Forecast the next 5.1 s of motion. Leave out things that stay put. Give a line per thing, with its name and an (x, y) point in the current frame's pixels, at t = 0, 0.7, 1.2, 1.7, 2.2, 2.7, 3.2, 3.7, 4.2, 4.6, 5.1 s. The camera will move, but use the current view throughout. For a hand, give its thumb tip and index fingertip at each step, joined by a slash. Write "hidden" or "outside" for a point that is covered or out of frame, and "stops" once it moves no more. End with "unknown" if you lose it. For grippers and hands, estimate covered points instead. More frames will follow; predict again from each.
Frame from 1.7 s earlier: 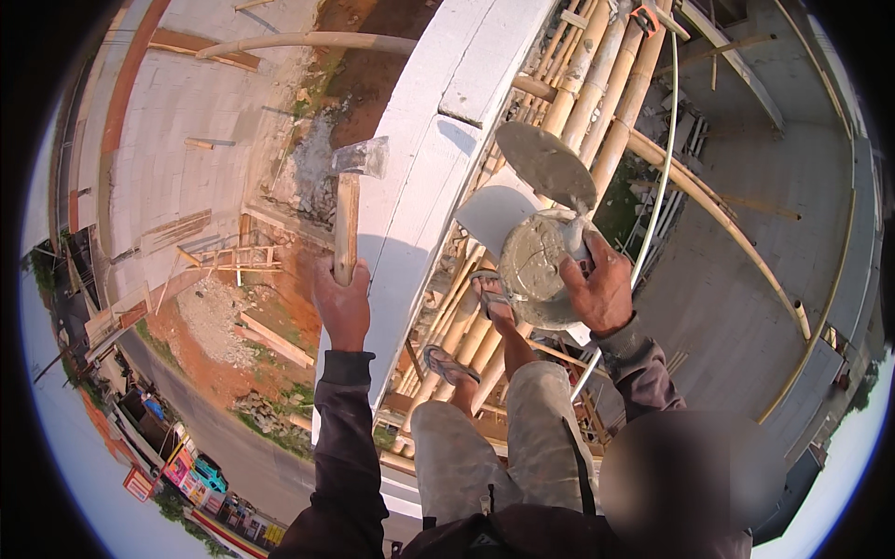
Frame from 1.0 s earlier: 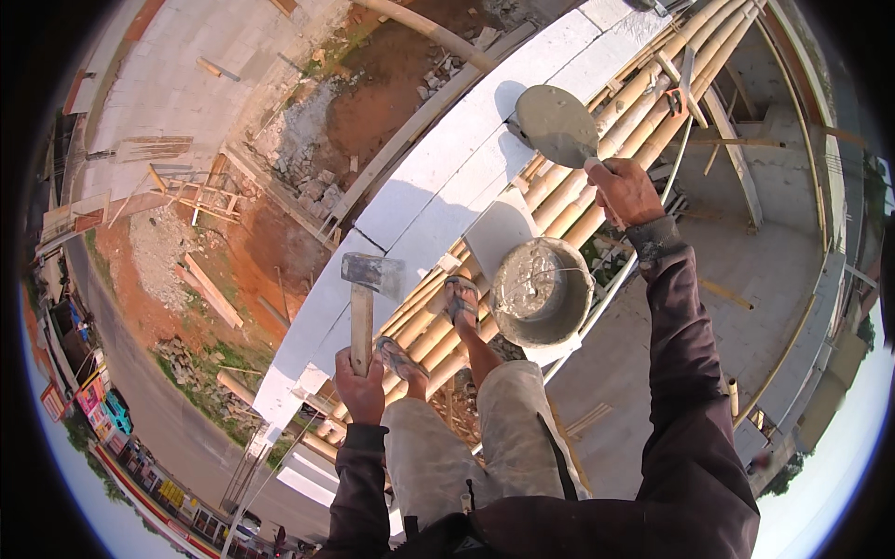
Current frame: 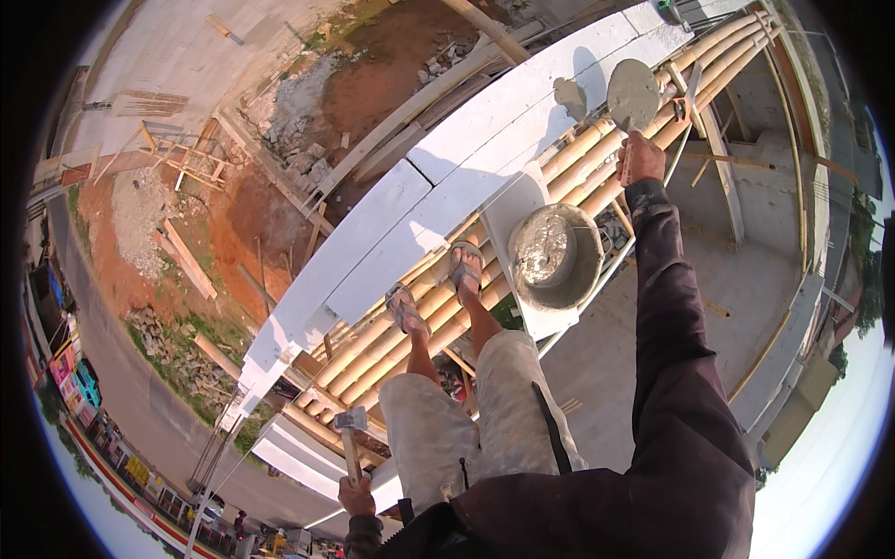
wooden-handled hatchet hammer: (350, 446) (329, 475) (350, 465) (377, 480) (380, 471) (376, 464) (374, 462) (364, 445) (349, 424) (343, 403) (335, 428)
oval-bladed mortar trowel: (632, 106) (558, 268) (509, 205) (469, 178) (465, 167) (480, 159) (459, 167) (452, 167) (463, 181) (609, 257) (629, 197)
left hand: (366, 477)/(358, 483) (335, 490)/(327, 493) (358, 492)/(350, 493) (383, 503)/(382, 506) (390, 495)/(385, 497) (385, 492)/(384, 492) (382, 493)/(382, 491) (374, 476)/(371, 475) (359, 451)/(359, 452) (347, 431)/(344, 429) (339, 458)/(330, 457)
right hand: (631, 131)/(624, 146) (553, 287)/(556, 291) (507, 270)/(518, 264) (480, 211)/(490, 224) (487, 184)/(497, 205) (476, 221)/(495, 217) (470, 201)/(477, 215) (473, 186)/(478, 204) (488, 198)/(492, 216) (579, 282)/(578, 290) (611, 202)/(605, 197)

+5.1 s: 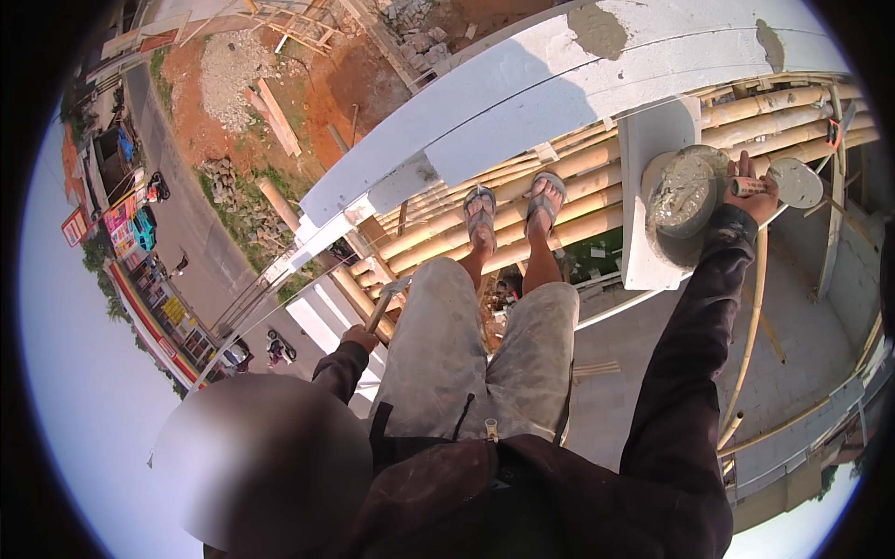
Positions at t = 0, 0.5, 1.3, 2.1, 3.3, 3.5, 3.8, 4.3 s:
wooden-handled hatchet hammer: (382, 306) (358, 324) (320, 311) (354, 311) (378, 299) (383, 305) (389, 317) hidden
oval-bladed mortar trowel: (786, 184) (744, 294) (537, 270) (525, 277) (452, 258) (400, 229) (397, 196) (368, 218)
mortar bucket: (689, 204) (680, 224) (490, 247) (474, 247) stops
left hand: (374, 341)/(365, 337) (355, 352)/(348, 350) (319, 338)/(315, 336) (355, 334)/(354, 339) (378, 321)/(377, 323) (383, 329)/(382, 331) (386, 341)/(387, 345) (404, 351)/(406, 355)
right hand: (769, 178)/(761, 171) (729, 295)/(722, 292) (523, 283)/(522, 287) (506, 305)/(524, 303) (442, 284)/(451, 283) (399, 255)/(404, 252) (387, 216)/(389, 216) (361, 235)/(362, 235)

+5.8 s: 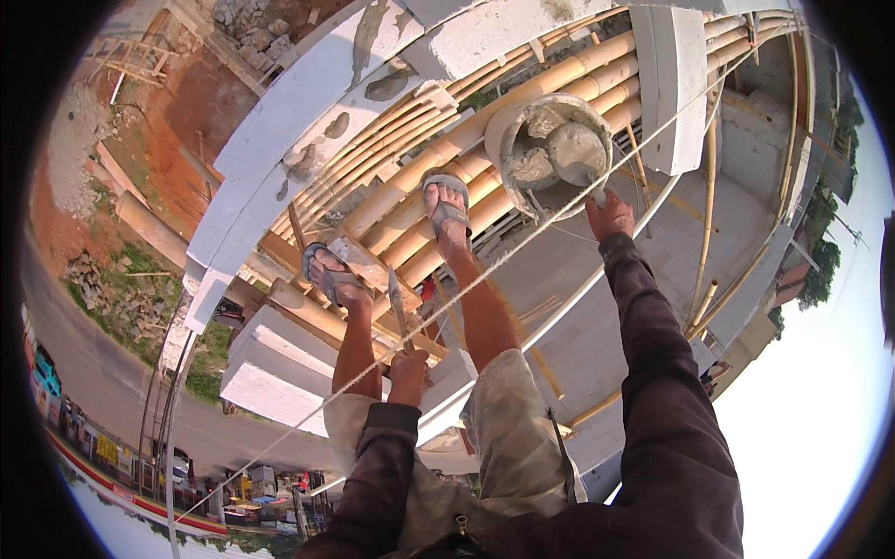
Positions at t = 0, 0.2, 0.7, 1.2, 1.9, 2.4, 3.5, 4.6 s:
wooden-handled hatchet hammer: (401, 319) (406, 318) (424, 319) (422, 309) stops
oval-bladed mortar trowel: (583, 165) (565, 148) (369, 116) (273, 206) (274, 210) (379, 117) (416, 109) (282, 193)
left hand: (426, 351)/(423, 360) (432, 353)/(430, 362) (451, 349)/(454, 356) (451, 340)/(458, 344) (447, 342)/(453, 347) stops
right hand: (586, 198)/(599, 190) (569, 187)/(576, 182) (406, 141)/(407, 126) (307, 223)/(302, 206) (308, 225)/(304, 211) (411, 151)/(415, 136) (421, 164)/(438, 157) (324, 217)/(316, 203)

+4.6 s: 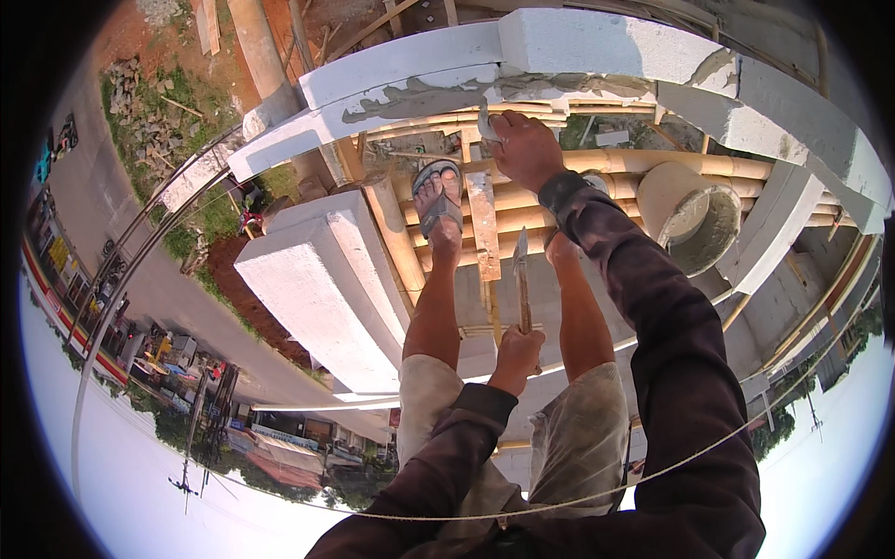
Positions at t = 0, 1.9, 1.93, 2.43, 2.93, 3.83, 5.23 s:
wooden-handled hatchet hammer: (523, 289) (516, 289) (516, 289) (524, 272) (531, 266) (528, 268) (519, 238)
oval-bladed mortar trowel: (468, 92) (535, 94) (535, 98) (704, 248) (682, 248) (669, 126) (684, 228)
left hand: (541, 334)/(535, 339) (532, 332)/(528, 341) (530, 331)/(527, 340) (515, 313)/(511, 318) (517, 310)/(508, 311) (526, 306)/(517, 309) (514, 274)/(493, 268)
right hand: (496, 145)/(499, 127) (547, 141)/(556, 129) (553, 148)/(563, 135) (695, 272)/(693, 276) (679, 270)/(672, 273) (677, 159)/(677, 176) (663, 255)/(663, 251)

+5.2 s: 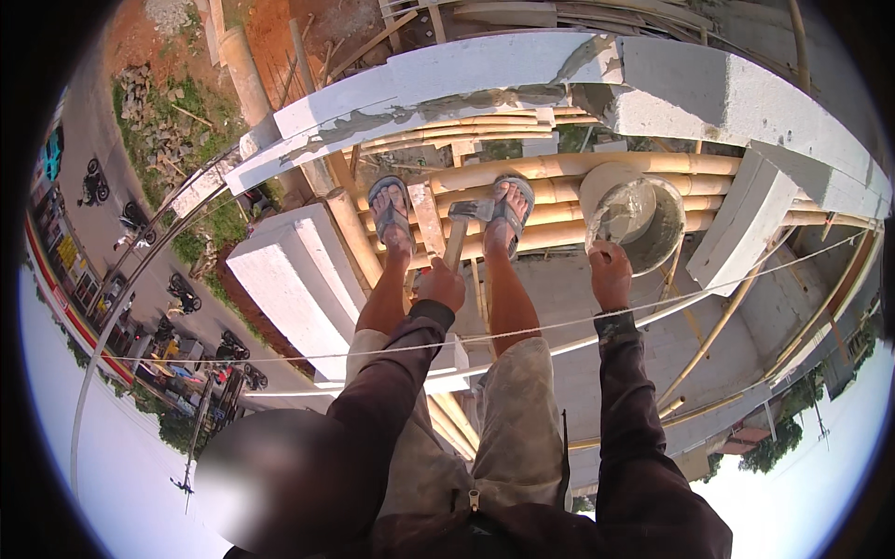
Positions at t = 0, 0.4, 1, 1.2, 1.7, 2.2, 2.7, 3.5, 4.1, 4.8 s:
long white concrete block: (287, 291) (287, 291) (287, 291) (292, 303) (315, 309) (315, 316) (309, 306) (270, 330) (296, 314) (350, 196)
left hand: (458, 273)/(440, 268) (451, 256)/(437, 250) (383, 289)/(380, 289) (363, 350)/(371, 358) (420, 371)/(422, 375) (408, 381)/(409, 382) (381, 370)/(399, 379) (335, 377)/(320, 374) (328, 393)/(299, 379) (276, 248)/(259, 206)
right hand: (594, 252)/(597, 248) (534, 258)/(536, 256) (357, 218)/(363, 208) (286, 223)/(294, 201) (288, 225)/(299, 185) (280, 223)/(291, 192) (280, 237)/(286, 209) (255, 233)/(282, 205) (309, 283)/(289, 280) (512, 192)/(487, 135)

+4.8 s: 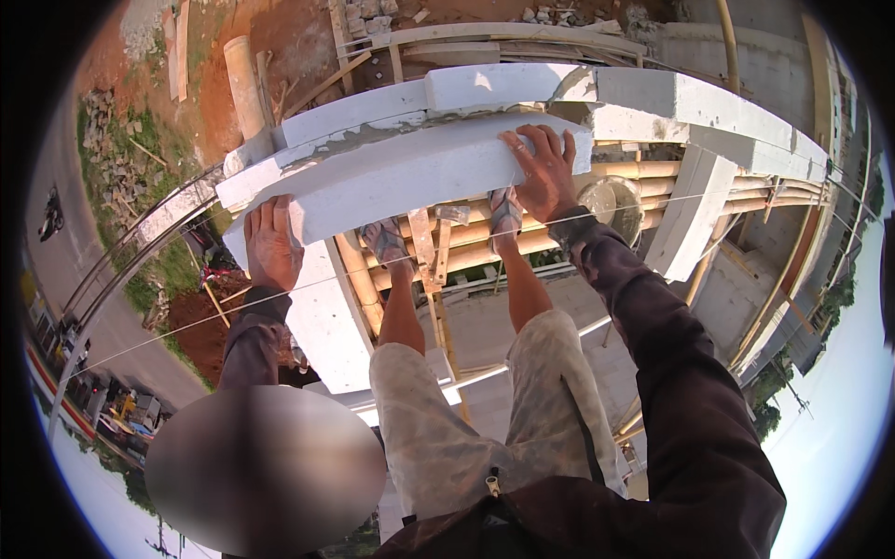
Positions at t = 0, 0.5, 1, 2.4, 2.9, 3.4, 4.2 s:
wooden-handled hatchet hammer: (443, 240) (443, 240) (443, 240) (443, 240) (443, 240) (448, 233) (576, 144)
long white concrete block: (403, 175) (405, 153) (412, 142) (442, 132) (435, 134) stops
left hand: (293, 243)/(288, 193) (301, 209)/(299, 161) (300, 191)/(304, 143) (311, 180)/(316, 140) stops
right hand: (518, 185)/(504, 137) (516, 153)/(494, 115) (510, 146)/(494, 110) (530, 127)/(531, 132) (507, 249)/(507, 262) (438, 247)/(444, 245) (564, 161)/(572, 163)

